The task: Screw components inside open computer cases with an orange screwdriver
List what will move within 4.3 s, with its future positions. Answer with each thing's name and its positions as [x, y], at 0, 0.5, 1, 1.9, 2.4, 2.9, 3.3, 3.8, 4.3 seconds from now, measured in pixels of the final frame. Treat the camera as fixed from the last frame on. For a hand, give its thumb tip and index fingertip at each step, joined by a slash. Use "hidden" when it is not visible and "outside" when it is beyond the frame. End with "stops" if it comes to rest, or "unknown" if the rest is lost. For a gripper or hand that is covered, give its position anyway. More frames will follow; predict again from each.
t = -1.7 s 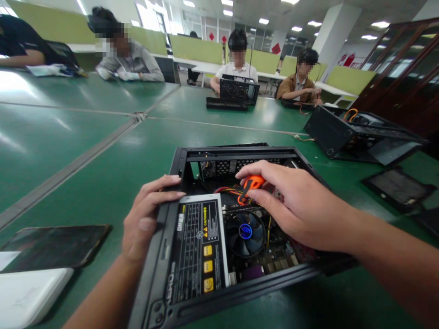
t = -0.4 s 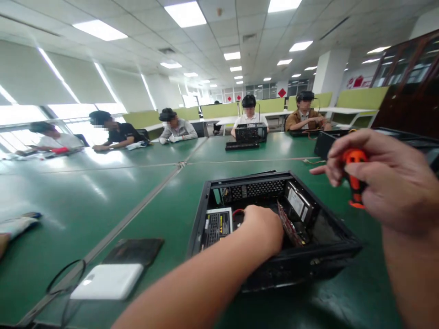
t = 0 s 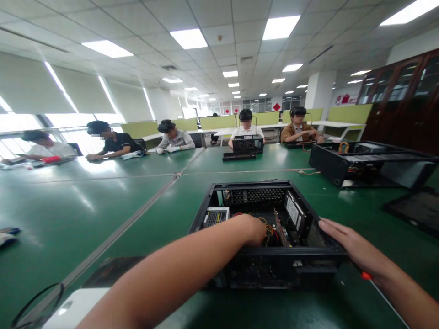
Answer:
orange and black screwdriver: [368, 278] [268, 260] [181, 221] [280, 235] [253, 245] [261, 241] [260, 242] [261, 247] hidden
black computer case with black fan and black-labelled power supply: [264, 233] [190, 214] [109, 198] [128, 207] [128, 207] hidden hidden hidden hidden
right hand: [318, 220]/[312, 218] [242, 215]/[255, 202] [160, 197]/[172, 195] [276, 214]/[270, 216] [253, 255]/[258, 250] [259, 239]/[260, 235] [259, 243]/[259, 238] [258, 250]/[252, 242] unknown

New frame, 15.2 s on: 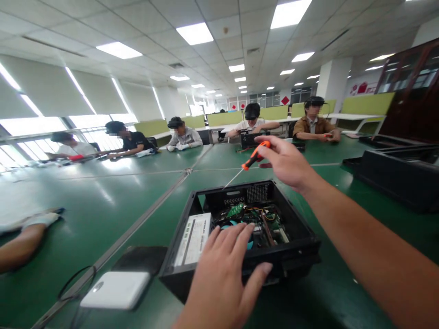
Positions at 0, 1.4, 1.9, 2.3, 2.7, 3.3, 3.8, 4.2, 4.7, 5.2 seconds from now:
orange and black screwdriver: [253, 158] [192, 224] [292, 241] [271, 240] [267, 232] [278, 226] [272, 229] [285, 228] [291, 236] [279, 229]
black computer case with teal fan: [240, 238] [113, 208] [113, 208] [113, 208] [113, 208] [113, 208] [113, 208] hidden hidden hidden
left hand: [256, 266]/[250, 230] [194, 179]/[191, 186] [254, 239]/[254, 232] [255, 246]/[256, 231] [253, 245]/[258, 233] [248, 238]/[254, 228] [249, 242]/[256, 229] stops
right hand: [260, 151]/[255, 144] [175, 199]/[177, 199] [289, 220]/[283, 220] [275, 217]/[267, 223] [266, 228]/[268, 218] [273, 228]/[273, 218] [268, 234]/[267, 226] [277, 230]/[279, 218] [283, 239]/[287, 226] [272, 230]/[273, 221]

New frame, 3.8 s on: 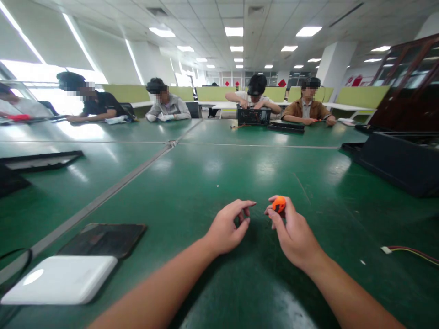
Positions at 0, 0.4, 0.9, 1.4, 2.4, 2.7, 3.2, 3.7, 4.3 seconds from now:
orange and black screwdriver: [277, 206] [298, 204] [315, 212] [288, 205] [284, 200] [282, 200] [280, 202] [291, 203] [279, 206]
right hand: [272, 211]/[270, 203] [287, 206]/[290, 192] [303, 217]/[310, 200] [278, 207]/[280, 196] [277, 207]/[277, 198] [274, 207]/[274, 199] [272, 210]/[273, 201] [282, 205]/[284, 200] [275, 207]/[280, 185]

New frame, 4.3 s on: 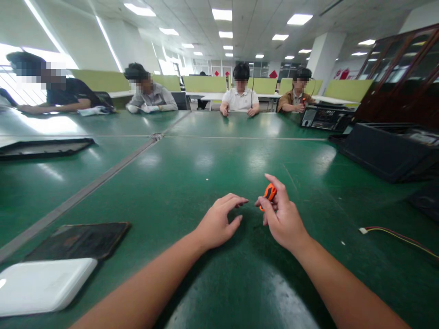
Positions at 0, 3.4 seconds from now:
orange and black screwdriver: [268, 197] outside
left hand: [239, 218]/[249, 205] outside
right hand: [263, 199]/[268, 176] outside

